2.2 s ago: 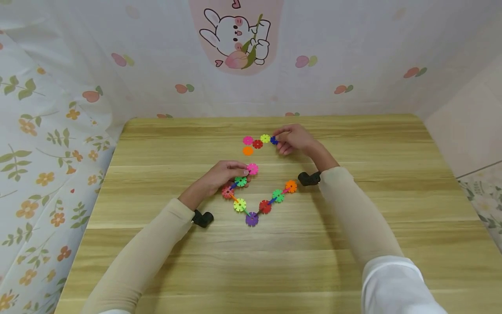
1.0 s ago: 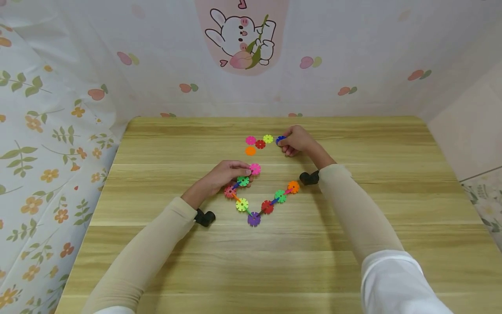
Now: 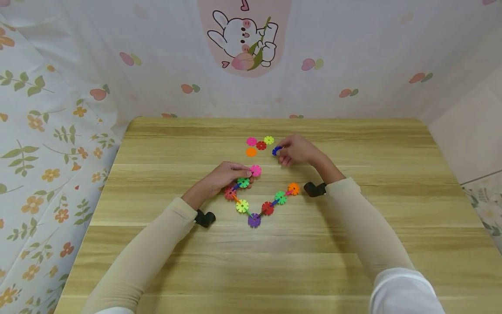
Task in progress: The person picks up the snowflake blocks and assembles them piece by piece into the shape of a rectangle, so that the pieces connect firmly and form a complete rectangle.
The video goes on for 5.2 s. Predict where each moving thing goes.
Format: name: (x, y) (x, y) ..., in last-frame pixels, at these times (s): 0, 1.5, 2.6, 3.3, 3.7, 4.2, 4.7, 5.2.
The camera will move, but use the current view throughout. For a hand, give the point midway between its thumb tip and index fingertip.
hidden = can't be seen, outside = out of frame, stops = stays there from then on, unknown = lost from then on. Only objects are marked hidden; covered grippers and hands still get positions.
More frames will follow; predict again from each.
multicolored snowflake block chain: (242, 207) (243, 207) (241, 207) (241, 208) (242, 210) (250, 214) (255, 218) (255, 220)
blue snowflake block: (278, 152) (263, 165) (260, 166) (260, 166) (258, 166) (252, 165) (250, 169) (247, 172)
right hand: (280, 153) (266, 167) (263, 169) (269, 156) (271, 143) (269, 139) (269, 140) (276, 143)

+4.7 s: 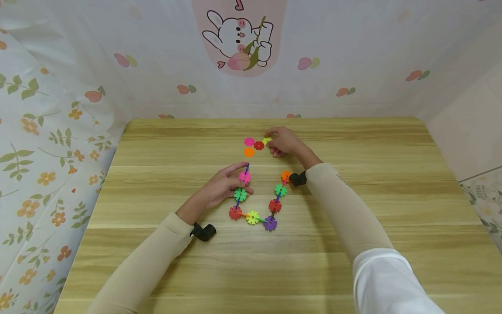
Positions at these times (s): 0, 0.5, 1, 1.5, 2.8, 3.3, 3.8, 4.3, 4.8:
yellow snowflake block: (267, 141) (273, 142) (276, 144) (272, 144) (251, 160) (247, 164) stops
right hand: (267, 140) (274, 143) (278, 146) (276, 146) (256, 162) (252, 165) stops

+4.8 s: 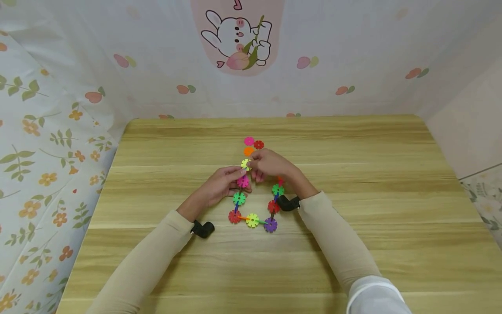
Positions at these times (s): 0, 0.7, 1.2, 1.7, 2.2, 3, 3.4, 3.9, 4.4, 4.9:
red snowflake block: (259, 145) (259, 145) (259, 145) (258, 145) (261, 146) (262, 145) (264, 148) (259, 157) (256, 163) (252, 168)
right hand: (252, 167) (259, 140) (261, 141) (259, 145) (262, 147) (264, 148) (266, 150) (264, 161) (262, 168) (256, 173)

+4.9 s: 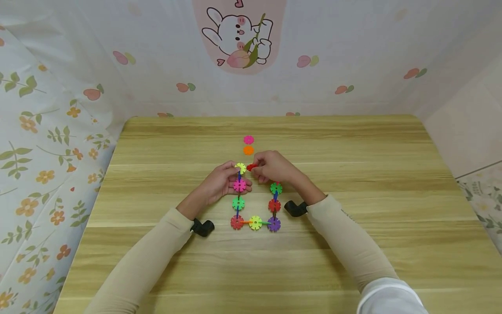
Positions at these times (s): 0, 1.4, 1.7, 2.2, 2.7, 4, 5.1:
orange snowflake block: (249, 150) (249, 150) (249, 150) (249, 150) (249, 150) (249, 150) (261, 147)
right hand: (256, 172) (250, 173) (255, 171) (262, 156) (260, 144) (250, 150) (264, 150)

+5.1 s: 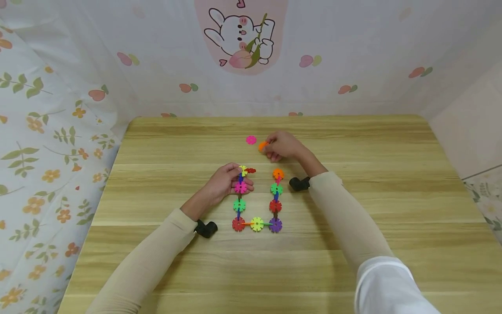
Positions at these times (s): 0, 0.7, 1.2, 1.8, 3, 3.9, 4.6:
orange snowflake block: (264, 147) (266, 155) (265, 166) (262, 171) (257, 171) stops
right hand: (266, 150) (270, 156) (269, 168) (265, 174) (260, 173) (264, 142) (256, 138)

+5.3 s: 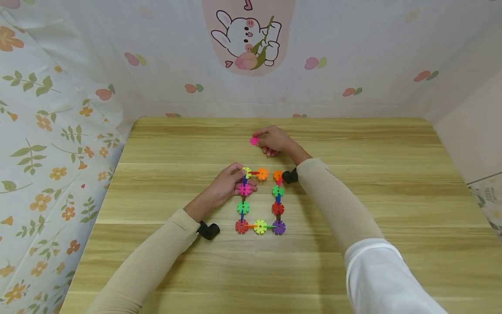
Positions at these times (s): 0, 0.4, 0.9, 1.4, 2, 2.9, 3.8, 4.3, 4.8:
pink snowflake block: (255, 140) (261, 138) (264, 141) (269, 143) (273, 153) (273, 166) stops
right hand: (256, 140) (261, 142) (265, 145) (270, 147) (276, 156) (276, 171) stops

